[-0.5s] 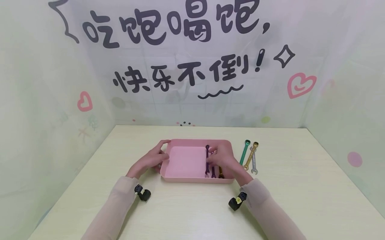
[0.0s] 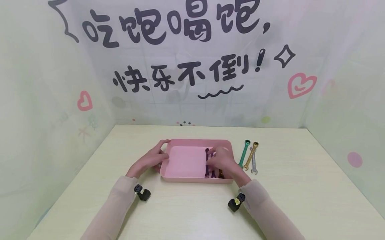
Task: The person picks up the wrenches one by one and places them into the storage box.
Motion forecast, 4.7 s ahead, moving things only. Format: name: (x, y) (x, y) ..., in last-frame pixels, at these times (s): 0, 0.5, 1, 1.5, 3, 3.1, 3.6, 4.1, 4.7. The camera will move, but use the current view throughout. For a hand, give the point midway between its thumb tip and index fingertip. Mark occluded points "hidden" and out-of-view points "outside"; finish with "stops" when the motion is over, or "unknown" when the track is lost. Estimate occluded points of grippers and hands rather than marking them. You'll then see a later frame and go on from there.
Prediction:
gold ratchet wrench: (251, 156) (251, 156) (251, 156) (251, 156) (252, 156) (252, 156) (254, 155) (255, 155) (253, 146)
right hand: (201, 157) (203, 157) (215, 147) (239, 143) (247, 155) (248, 155) (248, 155) (250, 153) (246, 144)

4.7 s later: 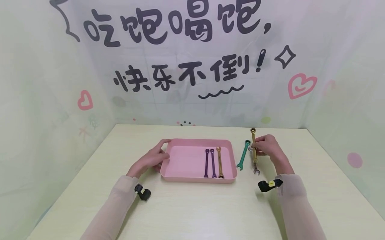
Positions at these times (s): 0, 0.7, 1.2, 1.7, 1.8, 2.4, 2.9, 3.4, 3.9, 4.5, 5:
gold ratchet wrench: (254, 145) (249, 140) (247, 139) (244, 139) (244, 139) (238, 140) (233, 141) (228, 142) (225, 143) (221, 144) (215, 148)
right hand: (247, 144) (241, 138) (239, 137) (237, 137) (236, 137) (231, 137) (226, 138) (221, 138) (218, 139) (215, 141) (210, 143)

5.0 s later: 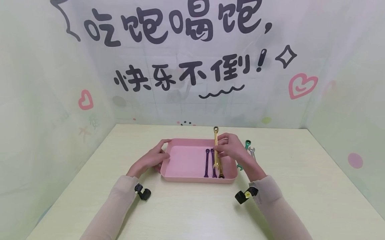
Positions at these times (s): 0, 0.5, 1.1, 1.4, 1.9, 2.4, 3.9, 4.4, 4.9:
gold ratchet wrench: (216, 147) (214, 148) (210, 148) (206, 148) (202, 150) (201, 157) (199, 161) stops
right hand: (210, 143) (209, 143) (204, 144) (200, 143) (197, 146) (194, 154) (195, 157) (193, 149) (208, 143)

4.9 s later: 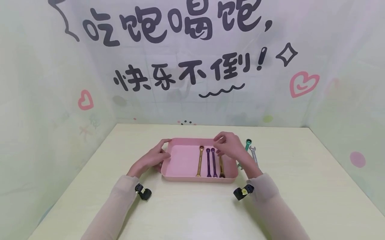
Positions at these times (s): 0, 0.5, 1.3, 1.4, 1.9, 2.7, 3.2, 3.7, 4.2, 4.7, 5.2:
silver open-end wrench: (255, 158) (255, 158) (256, 161) (256, 161) (257, 160) (259, 159) (260, 158) (259, 155) (257, 152) (252, 150) (250, 150)
right hand: (208, 142) (229, 143) (248, 156) (248, 158) (250, 159) (252, 157) (254, 158) (251, 154) (250, 151) (245, 148) (242, 147)

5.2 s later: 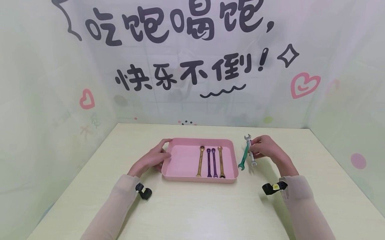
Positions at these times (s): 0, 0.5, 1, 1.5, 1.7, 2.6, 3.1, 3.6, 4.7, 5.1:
silver open-end wrench: (251, 150) (249, 149) (248, 150) (248, 149) (248, 149) (248, 148) (247, 148) (247, 147) (245, 145) (243, 145)
right hand: (243, 147) (241, 147) (241, 147) (241, 147) (240, 146) (240, 145) (240, 144) (241, 142) (238, 141) (236, 141)

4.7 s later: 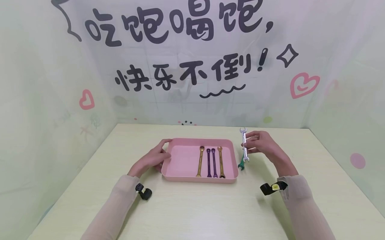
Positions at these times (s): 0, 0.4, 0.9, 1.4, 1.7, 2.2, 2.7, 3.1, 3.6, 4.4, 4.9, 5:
silver open-end wrench: (244, 145) (243, 145) (237, 143) (231, 142) (227, 144) (218, 142) (207, 142) (201, 143) (195, 146) (193, 157) stops
right hand: (238, 141) (236, 141) (231, 140) (224, 139) (221, 139) (213, 138) (202, 138) (195, 138) (190, 143) (188, 155) stops

